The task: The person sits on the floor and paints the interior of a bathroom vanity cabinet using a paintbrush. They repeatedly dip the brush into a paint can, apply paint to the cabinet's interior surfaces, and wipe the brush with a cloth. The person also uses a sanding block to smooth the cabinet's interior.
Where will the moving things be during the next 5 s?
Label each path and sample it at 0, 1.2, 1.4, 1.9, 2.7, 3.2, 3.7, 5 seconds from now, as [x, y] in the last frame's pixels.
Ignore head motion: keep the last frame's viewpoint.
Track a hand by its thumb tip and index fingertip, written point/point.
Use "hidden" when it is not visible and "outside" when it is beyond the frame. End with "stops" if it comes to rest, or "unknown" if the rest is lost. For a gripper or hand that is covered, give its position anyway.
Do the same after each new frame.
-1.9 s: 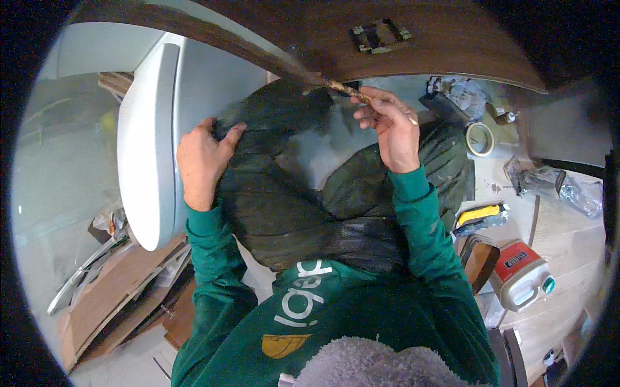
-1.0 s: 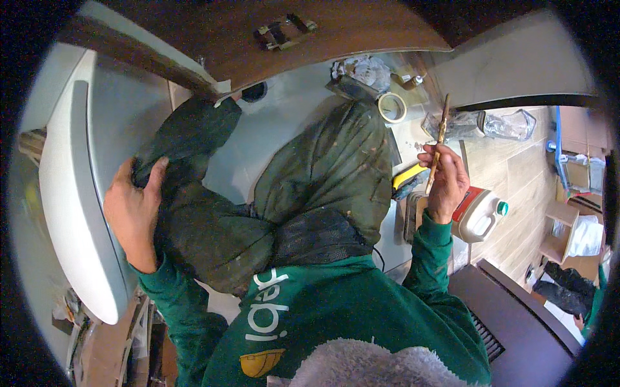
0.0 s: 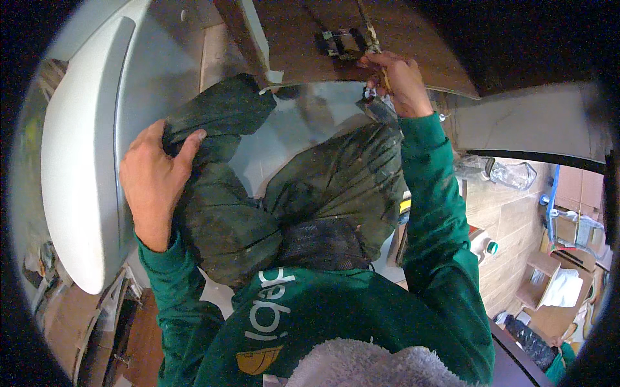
thin wooden paintbrush: [372, 36] [378, 33] [377, 36] [388, 42] stops
dark sanding block: [381, 109] [381, 109] [381, 109] [381, 109] [377, 101] [421, 148] hidden [426, 152]
paint-stained rag: [374, 93] [374, 93] [374, 93] [374, 93] [374, 93] [374, 93] [386, 102] [307, 173]
left hand: [197, 131]/[165, 128] [197, 130]/[162, 122] [196, 130]/[162, 126] [191, 129]/[158, 121] [188, 127]/[152, 121] [185, 126]/[148, 120] [188, 124]/[153, 119] [300, 147]/[299, 142]
right hand: [376, 56]/[366, 56] [399, 47]/[403, 40] [395, 52]/[400, 43] [404, 51]/[410, 35] [382, 104]/[388, 99] [429, 143]/[434, 139] [393, 107]/[404, 104] [314, 148]/[318, 131]

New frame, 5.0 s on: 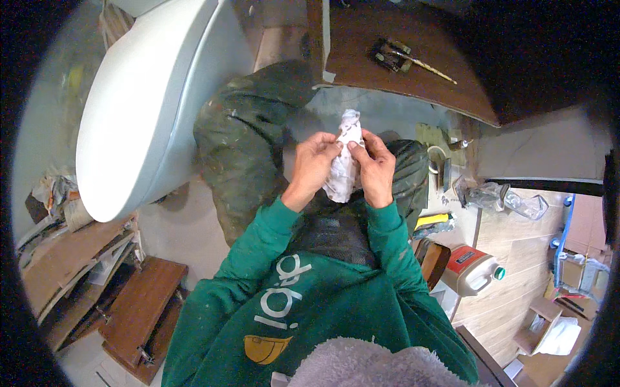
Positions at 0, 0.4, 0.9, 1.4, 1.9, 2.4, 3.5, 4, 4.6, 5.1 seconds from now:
paint-stained rag: [345, 158] [318, 131] [313, 128] [317, 82] [321, 82] [315, 31] outside [378, 131] [454, 204] [448, 222]
left hand: [339, 141]/[338, 138] [339, 116]/[343, 119] [323, 100]/[329, 109] [323, 76]/[322, 82] [319, 64]/[317, 74] [310, 4]/[303, 17] outside [383, 80]/[373, 95] [381, 29]/[368, 17] unknown
right hand: [351, 144]/[356, 132] [342, 140]/[346, 123] [381, 128]/[381, 124] [396, 142]/[396, 138] [391, 144]/[392, 139] [387, 143]/[389, 139] [384, 141]/[385, 136] [382, 127]/[386, 110] [452, 200]/[454, 190] [450, 220]/[453, 214]

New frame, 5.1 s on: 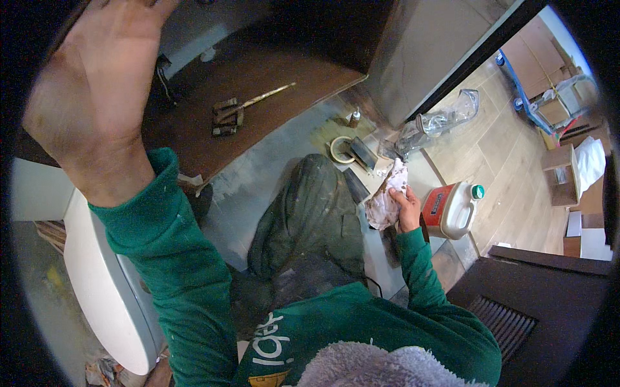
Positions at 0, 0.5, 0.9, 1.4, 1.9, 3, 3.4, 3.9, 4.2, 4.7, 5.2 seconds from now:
thin wooden paintbrush: [257, 99] [257, 99] [257, 99] [257, 99] [258, 99] [290, 110] [294, 102] [268, 139] [277, 136] [310, 125] [293, 140]
small taped paint tray: [227, 117] [227, 117] [227, 117] [227, 117] [227, 117] [240, 150] [227, 169] [228, 179] [229, 180] [237, 176] [246, 174]
paint-stained rag: [387, 196] [384, 202] [385, 193] [378, 146] hidden [361, 158] stops
right hand: [392, 191]/[393, 182] [384, 195]/[385, 189] [387, 182]/[388, 179] [378, 141]/[391, 131] [275, 99]/[274, 85] [340, 128]/[327, 118] [396, 103]/[369, 94] [323, 95]/[310, 103] [333, 95]/[324, 100] [359, 92]/[348, 96] [344, 113]/[331, 112]

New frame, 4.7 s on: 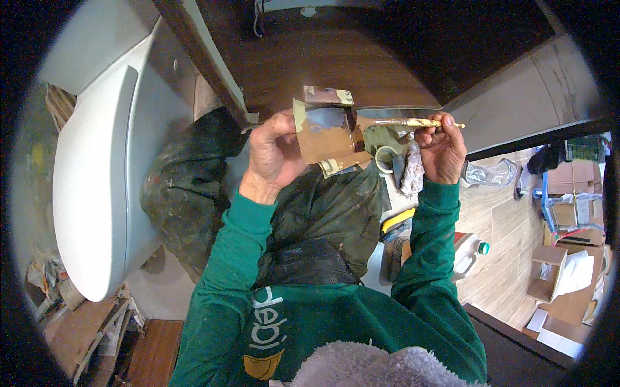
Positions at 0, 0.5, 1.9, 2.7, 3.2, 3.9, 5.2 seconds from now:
thin wooden paintbrush: [405, 123] [387, 127] [403, 139] [457, 170] [467, 156] [420, 151] [378, 174]
small taped paint tray: [330, 131] [343, 132] [355, 130] [361, 137] [334, 92] [351, 74] [340, 80]
left hand: [289, 119]/[286, 135] [291, 119]/[325, 110] [308, 114]/[327, 115] [333, 128]/[359, 109] [304, 82]/[324, 79] [331, 64]/[344, 69] [212, 257]/[216, 258]
right hand: [450, 119]/[439, 117] [432, 129]/[420, 123] [443, 160]/[449, 159] [488, 200]/[483, 173] [499, 181]/[492, 168] [443, 174]/[438, 167] [418, 158]/[412, 161]

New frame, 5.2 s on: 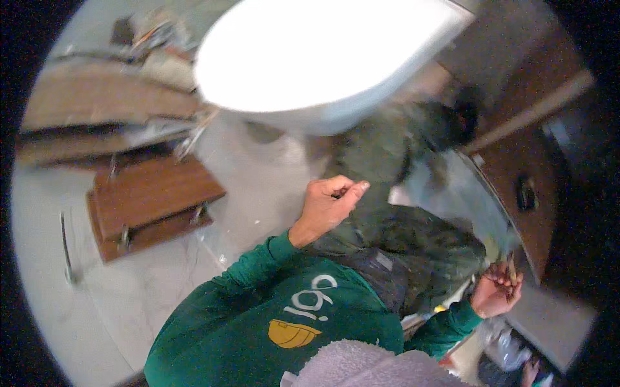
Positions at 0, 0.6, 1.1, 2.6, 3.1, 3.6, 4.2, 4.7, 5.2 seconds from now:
thin wooden paintbrush: [512, 269] [522, 229] hidden [476, 244] [486, 286] outside outside [453, 383] outside
white cloth: hidden [244, 73] [200, 110] [348, 193] [348, 193] [348, 193] [348, 193] [346, 187] [344, 180]
green and yellow paint can: hidden [223, 96] [223, 96] [157, 106] [240, 91] [508, 137] [500, 354] [490, 357] outside
left hand: [357, 187]/[357, 190] [245, 94]/[238, 75] [197, 108]/[196, 108] [174, 65]/[174, 62] unknown
right hand: [518, 284]/[515, 281] [542, 248]/[536, 248] [548, 254]/[541, 255] [500, 276]/[495, 268] [493, 318]/[492, 308] outside [467, 364]/[461, 384] [466, 352]/[459, 373] outside

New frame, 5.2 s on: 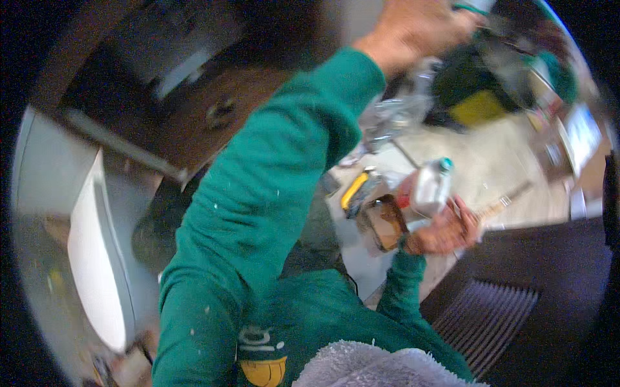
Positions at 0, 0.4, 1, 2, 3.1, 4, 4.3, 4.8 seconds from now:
thin wooden paintbrush: [499, 205] [298, 163] [208, 165] [205, 176] [208, 181] [210, 183] [209, 179] [235, 133]
white cloth: [188, 297] [184, 297] [160, 297] [161, 285] [165, 284] [172, 280] [174, 280] [156, 255]
left hand: [475, 20]/[458, 9] [215, 279]/[197, 266] [137, 281]/[134, 269] [144, 256]/[142, 248] [146, 257]/[143, 249] [150, 257]/[145, 249] [151, 259]/[146, 251] [129, 242]/[122, 234]
right hand: [447, 208]/[465, 215] [336, 170]/[322, 162] [233, 159]/[224, 159] [225, 171]/[216, 173] [236, 176]/[229, 177] [232, 182]/[227, 178] [230, 179]/[225, 175] [277, 125]/[256, 130]

